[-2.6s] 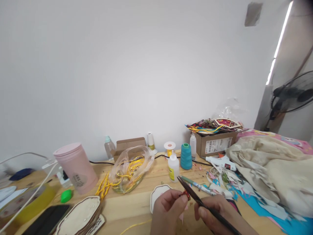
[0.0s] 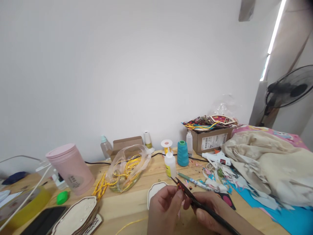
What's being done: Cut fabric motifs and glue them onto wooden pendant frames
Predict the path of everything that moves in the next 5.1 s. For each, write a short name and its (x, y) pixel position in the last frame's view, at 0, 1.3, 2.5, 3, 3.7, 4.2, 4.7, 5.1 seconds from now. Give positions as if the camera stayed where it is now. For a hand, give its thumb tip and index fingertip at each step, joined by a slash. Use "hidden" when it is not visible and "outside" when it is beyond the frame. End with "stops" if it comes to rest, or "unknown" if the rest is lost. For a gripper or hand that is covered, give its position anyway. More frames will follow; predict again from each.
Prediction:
black scissors: (197, 202) (197, 203) (195, 202) (198, 194) (200, 185) (202, 186) (204, 179) (204, 178)
small red fabric motif: (180, 187) (180, 188) (179, 189) (179, 189) (191, 202) (195, 209) (197, 201) (193, 198)
left hand: (184, 189)/(186, 195) (181, 190)/(183, 197) (182, 191)/(182, 196) (183, 190)/(185, 197) (196, 205)/(195, 213) (195, 209)/(194, 214) (196, 203)/(199, 205) (193, 199)/(194, 201)
right hand: (195, 213)/(188, 216) (194, 213)/(193, 223) (197, 210)/(193, 224) unknown

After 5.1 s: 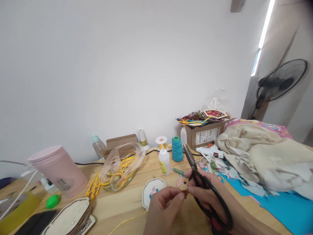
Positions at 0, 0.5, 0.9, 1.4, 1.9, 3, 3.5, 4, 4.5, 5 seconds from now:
black scissors: (197, 172) (188, 188) (188, 197) (188, 196) (188, 196) (188, 197) (187, 196) (185, 196) (187, 197) (195, 175)
small red fabric motif: (185, 193) (168, 178) (172, 180) (174, 181) (174, 181) (173, 181) (175, 184) (176, 185) (175, 184) (182, 190)
left hand: (186, 193)/(187, 196) (170, 182)/(171, 184) (174, 183)/(174, 188) (177, 183)/(178, 191) (175, 183)/(177, 191) (174, 184)/(176, 190) (174, 185)/(174, 193) (178, 187)/(180, 194) (176, 187)/(177, 195) (184, 192)/(185, 201)
right hand: (186, 189)/(186, 179) (187, 196)/(181, 198) (184, 210)/(177, 209) (183, 211)/(178, 208) (183, 210)/(177, 208) (185, 214)/(182, 210) (183, 211)/(181, 211) (185, 204)/(181, 218) (182, 206)/(191, 214) (186, 187)/(184, 180)

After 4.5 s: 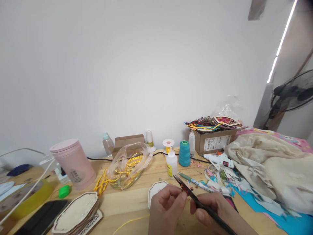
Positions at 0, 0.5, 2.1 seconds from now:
black scissors: (199, 203) (207, 181) (200, 193)
small red fabric motif: (185, 189) (192, 196) (181, 183)
left hand: (186, 191)/(187, 200) (194, 197)/(195, 207) (184, 187)/(183, 192)
right hand: (195, 212)/(202, 222) (198, 192)/(194, 185) (200, 204)/(189, 201)

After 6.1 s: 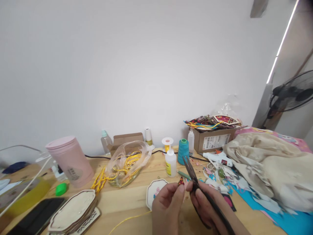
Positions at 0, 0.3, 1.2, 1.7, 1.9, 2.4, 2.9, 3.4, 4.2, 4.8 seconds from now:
black scissors: (197, 185) (203, 176) (199, 180) (201, 188) (200, 185) (189, 195) (189, 194) (191, 199) stops
small red fabric motif: (181, 182) (191, 193) (186, 189) (182, 189) (182, 190) (166, 179) (174, 183) stops
left hand: (185, 185)/(184, 188) (195, 194)/(196, 200) (186, 189)/(185, 190) (187, 192)/(188, 193) (184, 192)/(185, 195) (172, 181)/(174, 183) (177, 186)/(179, 191) (177, 186)/(178, 191) (176, 184)/(178, 192) (175, 184)/(178, 195)
right hand: (194, 185)/(189, 186) (190, 186)/(191, 180) (191, 189)/(185, 177) (190, 193)/(185, 178) (189, 188)/(186, 175) (186, 214)/(183, 193) (186, 208)/(185, 199) (182, 207)/(178, 205) (181, 213)/(178, 206) (183, 211)/(179, 211)

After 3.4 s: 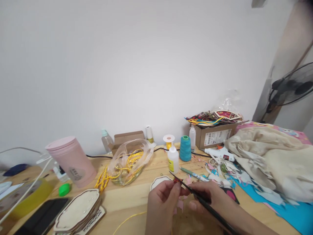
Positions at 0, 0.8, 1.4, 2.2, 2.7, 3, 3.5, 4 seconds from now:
right hand: (187, 203)/(182, 201) (186, 208)/(183, 202) (188, 207)/(184, 207) (189, 207)/(186, 209) (188, 205)/(187, 209) (190, 206)/(188, 210) (189, 206)/(189, 210) (188, 203)/(185, 208)

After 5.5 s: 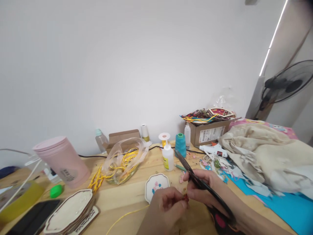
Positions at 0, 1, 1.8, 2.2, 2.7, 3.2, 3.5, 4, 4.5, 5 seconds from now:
black scissors: hidden (196, 174) (192, 174) (186, 190) (187, 188) (186, 188) (186, 188) (188, 181) (188, 190) (188, 191)
small red fabric motif: (186, 197) (184, 187) (175, 180) (168, 176) (173, 178) (173, 178) (173, 178) (171, 180) (169, 177) (172, 180)
left hand: (187, 202)/(187, 210) (189, 190)/(189, 193) (178, 180)/(178, 188) (172, 177)/(173, 183) (177, 179)/(178, 184) (178, 180)/(179, 184) (178, 180)/(179, 185) (173, 179)/(174, 186) (172, 177)/(172, 184) (175, 180)/(176, 188)

